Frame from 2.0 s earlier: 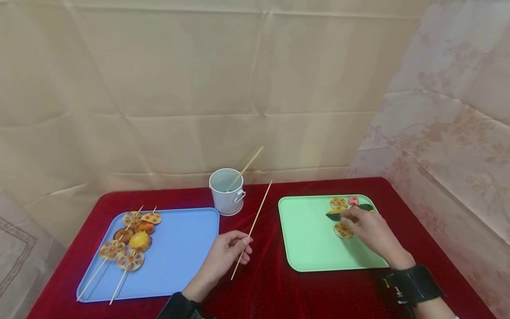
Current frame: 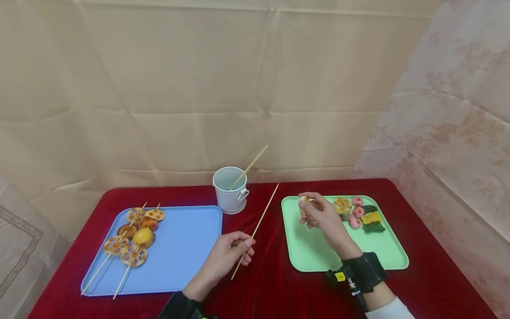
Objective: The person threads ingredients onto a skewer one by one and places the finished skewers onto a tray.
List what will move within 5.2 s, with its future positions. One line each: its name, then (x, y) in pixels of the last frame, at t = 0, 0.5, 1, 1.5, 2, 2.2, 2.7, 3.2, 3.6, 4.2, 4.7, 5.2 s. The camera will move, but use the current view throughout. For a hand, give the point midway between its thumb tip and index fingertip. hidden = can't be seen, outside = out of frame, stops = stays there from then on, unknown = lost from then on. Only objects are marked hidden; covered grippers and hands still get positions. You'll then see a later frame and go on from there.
bamboo skewer: (255, 231) (256, 233) (261, 239) (261, 241) (260, 237) (260, 236) (262, 231) (263, 229) (263, 229) (257, 229) (249, 229) (249, 231)
lotus root slice: (304, 207) (296, 201) (301, 195) (301, 195) (298, 197) (295, 199) (283, 206) (273, 215) (267, 222) (261, 223) (252, 224) (252, 226)
left hand: (255, 242) (256, 244) (259, 250) (260, 253) (257, 247) (258, 243) (261, 238) (264, 234) (263, 234) (257, 235) (249, 235) (249, 237)
right hand: (301, 199) (298, 194) (306, 190) (305, 190) (300, 191) (297, 192) (287, 204) (277, 211) (270, 217) (285, 209) (330, 206) (340, 212)

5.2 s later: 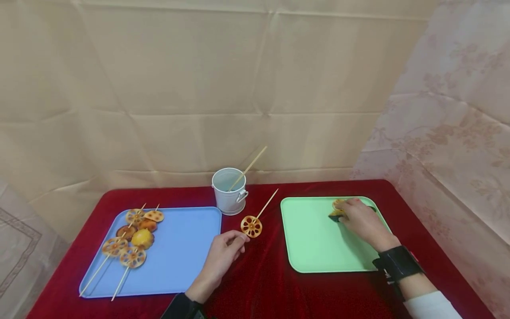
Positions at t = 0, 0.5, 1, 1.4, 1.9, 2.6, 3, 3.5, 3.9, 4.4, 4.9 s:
bamboo skewer: (248, 232) (248, 233) (248, 233) (248, 233) (248, 233) (252, 238) stops
lotus root slice: (251, 227) (252, 228) (252, 228) (251, 228) (251, 228) (255, 233) stops
green and yellow vegetable wedge: (336, 215) (336, 215) (336, 215) (333, 213) (319, 199) (295, 198) (292, 197) (291, 198) (287, 201) (272, 211) (267, 217)
left hand: (248, 238) (248, 239) (249, 240) (248, 240) (248, 240) (251, 245) stops
right hand: (339, 213) (338, 216) (337, 218) (335, 215) (321, 200) (299, 196) (298, 196) (296, 196) (292, 201) (278, 212) (272, 220)

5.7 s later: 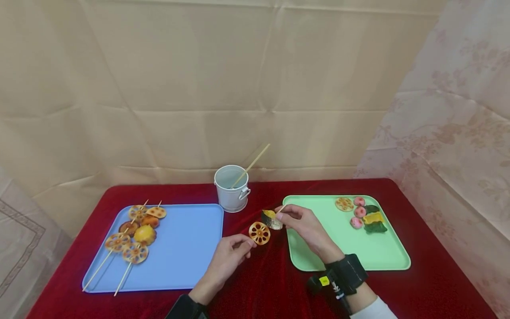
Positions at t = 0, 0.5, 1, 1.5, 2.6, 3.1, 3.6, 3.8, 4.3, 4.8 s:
lotus root slice: (344, 204) (344, 204) (344, 204) (344, 204) (342, 203) (340, 204) (338, 205) (332, 202) (315, 198) (306, 196)
right hand: (277, 215) (277, 216) (295, 203) (343, 196) (342, 203) (339, 206) (336, 206) (332, 202) (316, 196) (307, 192)

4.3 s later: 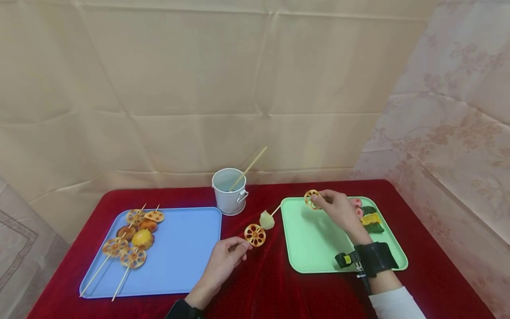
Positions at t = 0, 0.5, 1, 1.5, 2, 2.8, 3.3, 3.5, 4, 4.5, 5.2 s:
bamboo skewer: (251, 239) (252, 241) (253, 242) (253, 242) (254, 242) (253, 242) (251, 240) (250, 239) (246, 234) (247, 236) (213, 238)
lotus root slice: (255, 235) (256, 237) (257, 238) (257, 238) (258, 239) (256, 239) (255, 234) (254, 233) (250, 228) (251, 229) (217, 232)
green and yellow vegetable wedge: (267, 220) (268, 221) (270, 224) (270, 224) (271, 225) (269, 224) (268, 220) (266, 218) (258, 212) (259, 213) (229, 216)
lotus root slice: (312, 199) (303, 198) (298, 199) (294, 201) (285, 210) (280, 213) (278, 209) (274, 204) (268, 198) (270, 199) (239, 203)
left hand: (250, 246) (252, 247) (253, 249) (253, 249) (253, 250) (253, 249) (251, 246) (251, 245) (248, 240) (248, 240) (214, 244)
right hand: (314, 198) (305, 194) (300, 195) (297, 196) (286, 206) (281, 210) (290, 203) (273, 211) (268, 219) (269, 219) (274, 220)

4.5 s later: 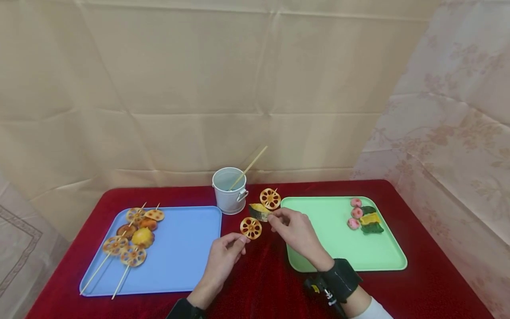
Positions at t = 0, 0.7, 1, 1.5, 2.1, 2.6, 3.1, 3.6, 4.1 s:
bamboo skewer: (247, 235) (213, 237) (184, 239) (160, 241) (159, 251) stops
lotus root slice: (251, 229) (218, 231) (189, 232) (163, 234) (163, 243) stops
green and yellow vegetable wedge: (260, 212) (230, 215) (201, 215) (172, 215) (171, 227) (168, 229) stops
lotus root slice: (270, 198) (239, 202) (211, 201) (177, 201) (176, 214) stops
left hand: (248, 239) (215, 243) (185, 244) (160, 246) (161, 258) (159, 259) (157, 252) (211, 213) (227, 214)
right hand: (269, 219) (274, 219) (280, 218) (282, 219) (282, 219) (282, 221) (283, 220) (283, 208) (267, 164)

